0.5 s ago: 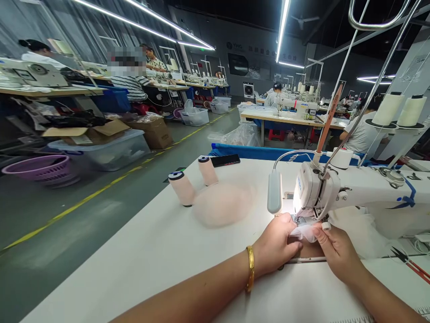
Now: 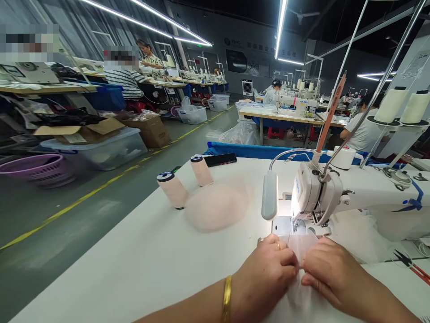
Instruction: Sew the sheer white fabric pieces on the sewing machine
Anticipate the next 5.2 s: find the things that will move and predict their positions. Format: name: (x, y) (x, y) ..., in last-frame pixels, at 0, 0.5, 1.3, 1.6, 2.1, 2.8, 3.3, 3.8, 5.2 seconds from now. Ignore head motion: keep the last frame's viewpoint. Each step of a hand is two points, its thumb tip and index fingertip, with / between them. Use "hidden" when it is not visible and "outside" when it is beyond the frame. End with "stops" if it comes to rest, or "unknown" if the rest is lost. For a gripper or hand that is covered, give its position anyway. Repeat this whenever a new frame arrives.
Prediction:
sheer white fabric piece: (301, 269) (298, 262) (298, 232) (299, 243) (298, 243) (296, 240) (296, 234) (294, 230) (299, 245)
left hand: (298, 271)/(295, 284) (295, 253)/(296, 263) (288, 234)/(295, 243) (289, 249)/(294, 260) (286, 255)/(293, 264) (288, 245)/(293, 252) (287, 234)/(290, 245) (290, 241)/(285, 233) (288, 245)/(290, 254)
right hand: (302, 277)/(313, 286) (303, 259)/(310, 267) (309, 235)/(301, 241) (304, 257)/(306, 266) (302, 260)/(305, 264) (304, 250)/(298, 249) (304, 244)/(297, 238) (307, 243)/(296, 235) (318, 245)/(301, 239)

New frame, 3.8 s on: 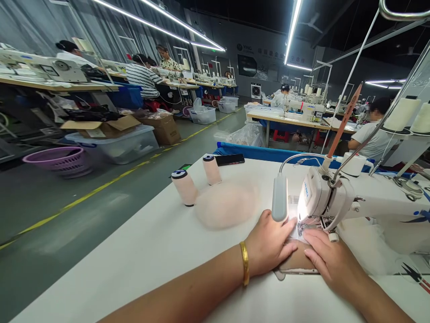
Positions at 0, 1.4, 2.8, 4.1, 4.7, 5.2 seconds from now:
sheer white fabric piece: (299, 234) (304, 250) (300, 235) (275, 284) (275, 292) (299, 292)
left hand: (295, 245)/(290, 236) (293, 249)/(295, 258) (294, 238)/(294, 248) (277, 243)/(277, 242) (279, 236)/(277, 247) (291, 250)/(300, 253)
right hand: (311, 249)/(301, 239) (323, 252)/(306, 244) (319, 248)/(301, 238) (299, 299)/(285, 301) (308, 304)/(300, 321) (310, 259)/(311, 273)

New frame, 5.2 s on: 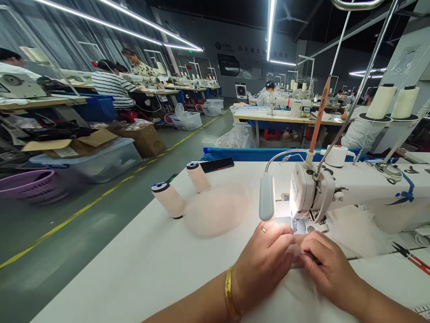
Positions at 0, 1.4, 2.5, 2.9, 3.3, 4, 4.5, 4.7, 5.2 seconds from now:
sheer white fabric piece: (296, 285) (294, 285) (305, 283) (303, 275) (302, 271) (303, 266) (297, 249) (300, 238) (301, 242)
left hand: (285, 246)/(294, 248) (291, 245)/(297, 253) (288, 251)/(288, 259) (294, 249)/(291, 263) (294, 249)/(296, 254) (293, 250)/(299, 243) (290, 244)/(298, 243) (283, 248)/(298, 241) (292, 242)/(296, 252)
right hand: (304, 252)/(307, 265) (304, 254)/(300, 251) (303, 248)/(307, 248) (309, 242)/(310, 249) (308, 243)/(295, 243) (310, 236)/(296, 230) (300, 272)/(303, 264) (310, 242)/(305, 253) (306, 258)/(309, 265)

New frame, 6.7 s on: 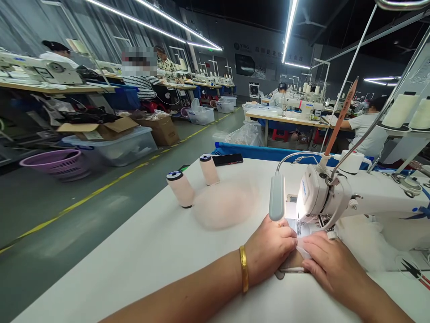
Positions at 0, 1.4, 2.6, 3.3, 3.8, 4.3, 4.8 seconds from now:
sheer white fabric piece: (302, 244) (300, 238) (302, 244) (298, 231) (283, 246) outside (188, 235)
left hand: (294, 243)/(298, 249) (295, 264)/(291, 265) (294, 255)/(297, 263) (293, 236)/(290, 245) (277, 252)/(275, 259) (229, 248)/(235, 259) unknown
right hand: (307, 257)/(299, 252) (310, 256)/(298, 253) (316, 251)/(300, 250) (311, 244)/(299, 228) (299, 269)/(289, 240) (250, 276)/(258, 259) (235, 207)/(242, 216)

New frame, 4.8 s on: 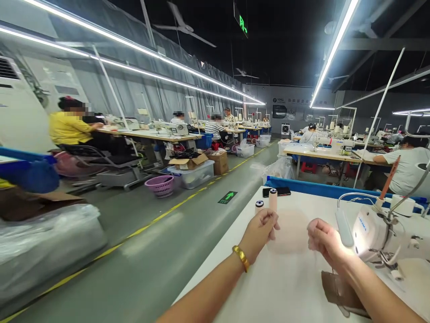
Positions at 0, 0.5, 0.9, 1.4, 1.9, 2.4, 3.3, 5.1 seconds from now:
sheer white fabric piece: (292, 240) (291, 228) (284, 232) (290, 228) stops
sheer white fabric piece: hidden hidden hidden outside outside outside outside (366, 298)
right hand: (309, 228)/(312, 237) (291, 202)/(292, 201) (299, 245)/(300, 233) outside/(426, 310) outside/(426, 312) outside/(420, 302) outside unknown

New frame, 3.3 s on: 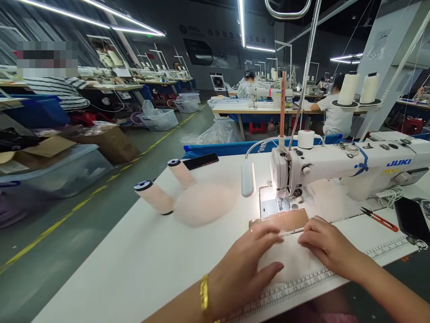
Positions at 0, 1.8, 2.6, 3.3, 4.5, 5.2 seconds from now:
sheer white fabric piece: (292, 256) (283, 232) (282, 247) stops
left hand: (278, 265)/(284, 252) (278, 241)/(275, 234) (279, 224)/(279, 232) (283, 226)/(277, 226) (283, 227)/(274, 230) (282, 229)/(275, 231)

